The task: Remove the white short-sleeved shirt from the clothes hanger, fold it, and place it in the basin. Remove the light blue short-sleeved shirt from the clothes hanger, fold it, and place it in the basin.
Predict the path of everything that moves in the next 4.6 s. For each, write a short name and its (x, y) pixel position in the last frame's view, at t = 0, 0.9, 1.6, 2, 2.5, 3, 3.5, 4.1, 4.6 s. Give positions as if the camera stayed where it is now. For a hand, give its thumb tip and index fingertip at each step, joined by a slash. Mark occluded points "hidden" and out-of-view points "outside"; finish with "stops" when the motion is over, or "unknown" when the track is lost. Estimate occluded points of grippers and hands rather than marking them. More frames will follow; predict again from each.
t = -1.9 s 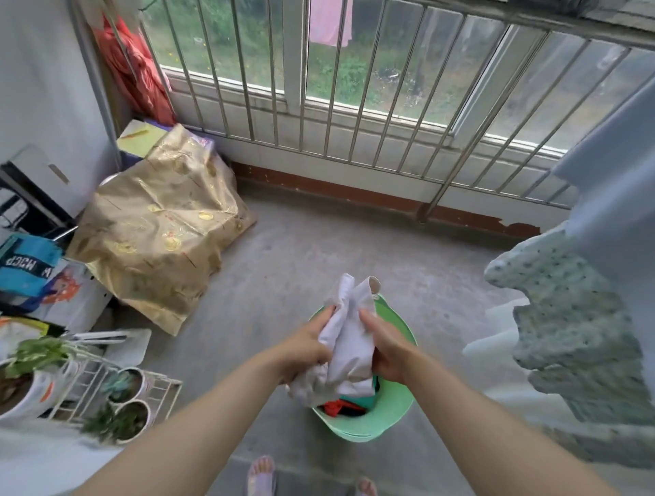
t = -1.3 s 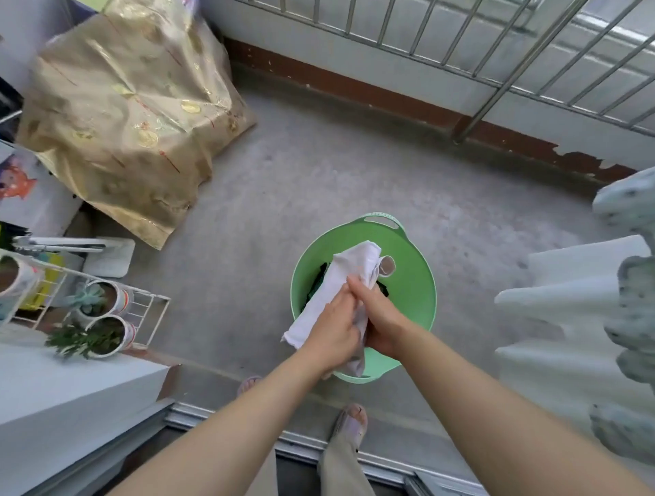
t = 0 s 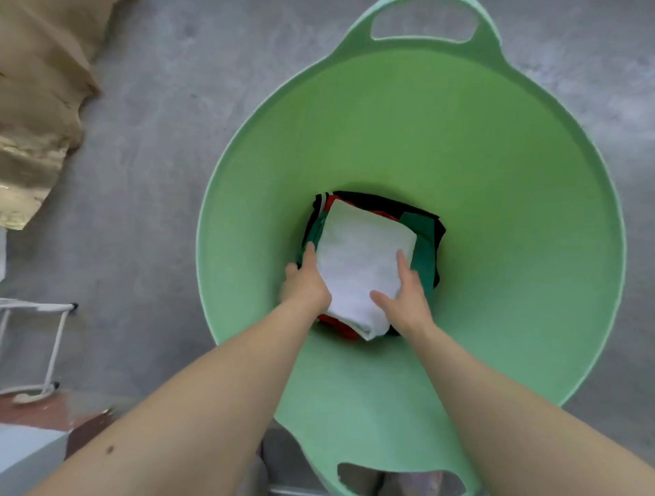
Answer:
left hand: (317, 295)/(309, 244) (332, 296)/(351, 231) (285, 246)/(361, 229) unknown
right hand: (374, 293)/(397, 249) (390, 301)/(395, 249) (641, 259)/(596, 177) unknown

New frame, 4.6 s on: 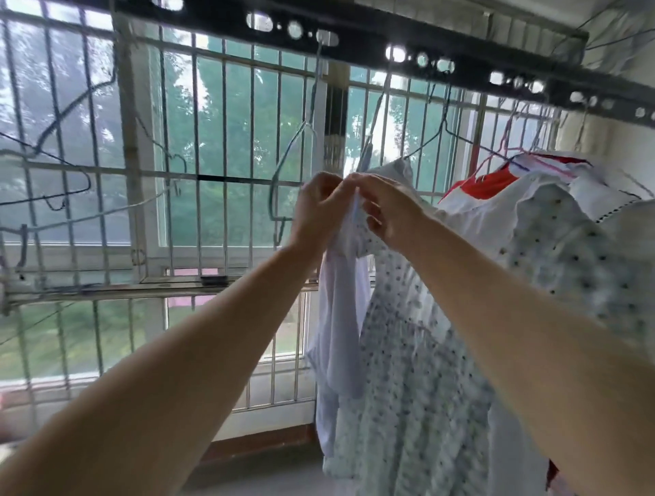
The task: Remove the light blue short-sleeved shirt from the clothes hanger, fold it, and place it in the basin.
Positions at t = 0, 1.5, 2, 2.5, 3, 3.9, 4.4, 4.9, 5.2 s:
light blue short-sleeved shirt: (341, 317) (245, 479) outside outside outside outside outside outside outside
left hand: (356, 179)/(353, 189) (252, 344)/(255, 340) (96, 390)/(96, 388) outside/(52, 485) (95, 487)/outside (182, 471)/(175, 461) (153, 443)/(158, 450) (102, 438)/(115, 438) (95, 452)/(109, 449)
right hand: (350, 179)/(351, 181) (257, 453)/(248, 438) outside (224, 456)/(235, 452) (236, 458)/(237, 473) (172, 490)/(186, 436) outside/(185, 459) (192, 473)/(199, 469) (198, 445)/(198, 429)

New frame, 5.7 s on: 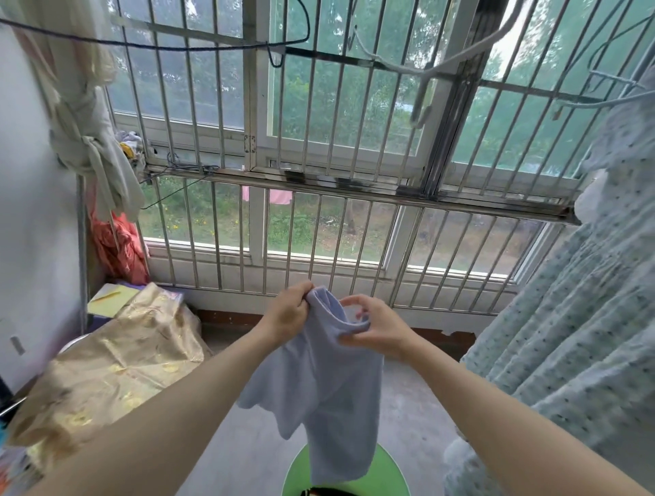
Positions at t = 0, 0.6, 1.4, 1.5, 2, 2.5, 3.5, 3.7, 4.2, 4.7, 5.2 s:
light blue short-sleeved shirt: (325, 384) (315, 385) (356, 342) (353, 350) (371, 352) (344, 365) (356, 385) (356, 372) (363, 390) (382, 374) (392, 351)
left hand: (302, 299)/(310, 305) (297, 373)/(295, 348) (333, 376)/(329, 379) (325, 366)/(322, 368) (320, 352)/(321, 353) (269, 304)/(284, 298) (286, 341)/(278, 334) (291, 340)/(285, 333) (316, 344)/(313, 345) (365, 389)/(360, 382) (400, 377)/(381, 355)
right hand: (338, 340)/(339, 307) (336, 304)/(324, 302) (384, 279)/(374, 272) (384, 279)/(374, 272) (400, 276)/(390, 271) (398, 312)/(385, 302) (387, 340)/(389, 339) (393, 322)/(392, 332) (399, 326)/(397, 343) (401, 312)/(390, 330) (415, 303)/(401, 315)

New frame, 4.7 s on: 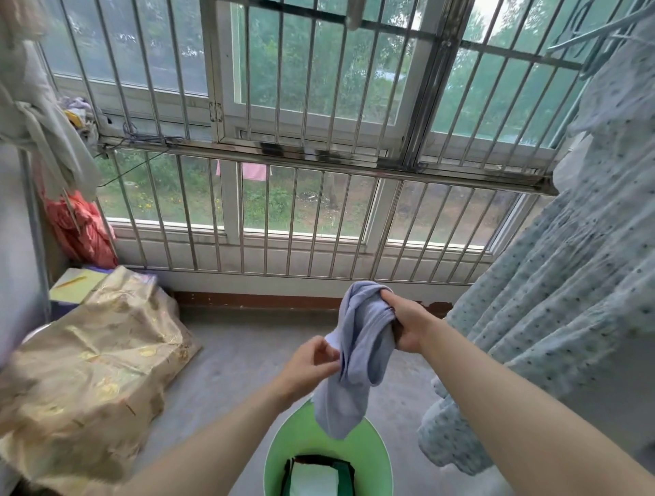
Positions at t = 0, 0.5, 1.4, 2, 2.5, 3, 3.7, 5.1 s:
light blue short-sleeved shirt: (355, 353) (365, 329) (357, 367) (348, 388) (358, 378) (368, 358) (344, 370) (331, 368)
left hand: (338, 369)/(332, 362) (374, 356)/(355, 334) (335, 328)/(341, 334) (301, 313)/(301, 322) (356, 346)/(349, 347) (373, 345)/(376, 335) (348, 324)/(364, 303) (297, 320)/(307, 302)
right hand: (374, 290)/(363, 309) (388, 281)/(374, 293) (393, 301)/(387, 325) (387, 341)/(362, 350) (374, 325)/(359, 320) (375, 328)/(365, 295) (371, 310)/(374, 287) (347, 301)/(341, 302)

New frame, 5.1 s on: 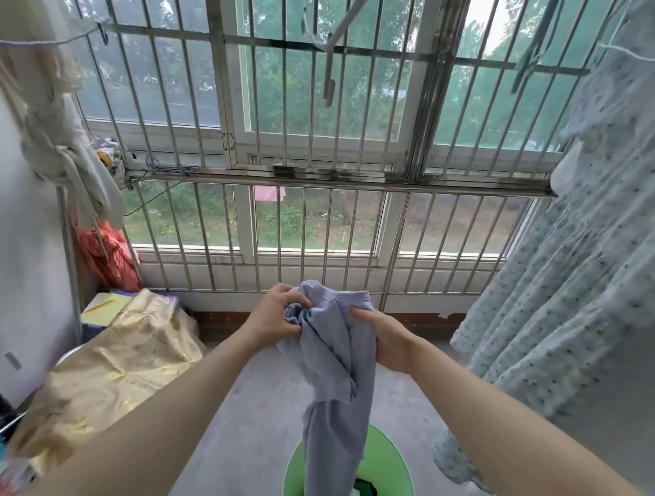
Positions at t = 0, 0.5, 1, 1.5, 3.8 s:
light blue short-sleeved shirt: (335, 373) (351, 375) (336, 373) (332, 375) (328, 349)
left hand: (302, 329)/(310, 312) (301, 330)/(294, 323) (318, 337)/(326, 303) (327, 322)/(329, 313) (294, 351)/(292, 341)
right hand: (347, 309)/(342, 310) (361, 314)/(351, 314) (363, 317)/(354, 310) (356, 315)/(346, 308) (344, 312)/(336, 316)

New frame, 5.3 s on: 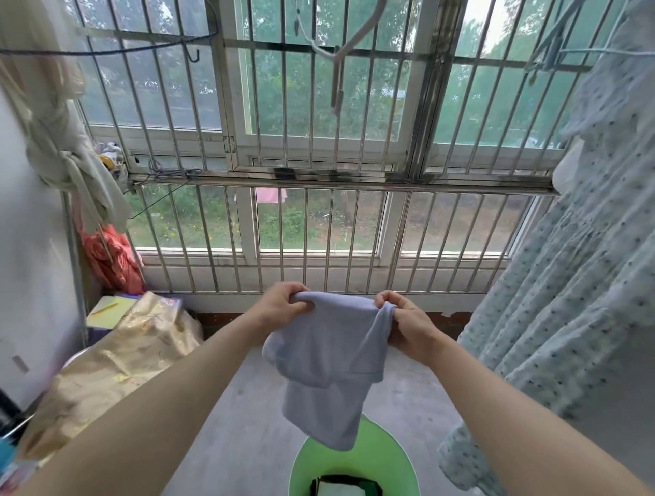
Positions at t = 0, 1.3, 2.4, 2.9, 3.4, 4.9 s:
light blue short-sleeved shirt: (330, 358) (330, 340) (306, 329) (314, 348) (294, 356) (342, 354)
left hand: (312, 304)/(316, 303) (331, 310)/(343, 293) (271, 289)/(282, 266) (268, 313)/(270, 297) (241, 322)/(245, 306) (312, 317)/(318, 303)
right hand: (385, 315)/(376, 310) (389, 299)/(354, 318) (363, 348)/(352, 359) (397, 325)/(356, 341) (347, 372)/(343, 374) (361, 321)/(346, 335)

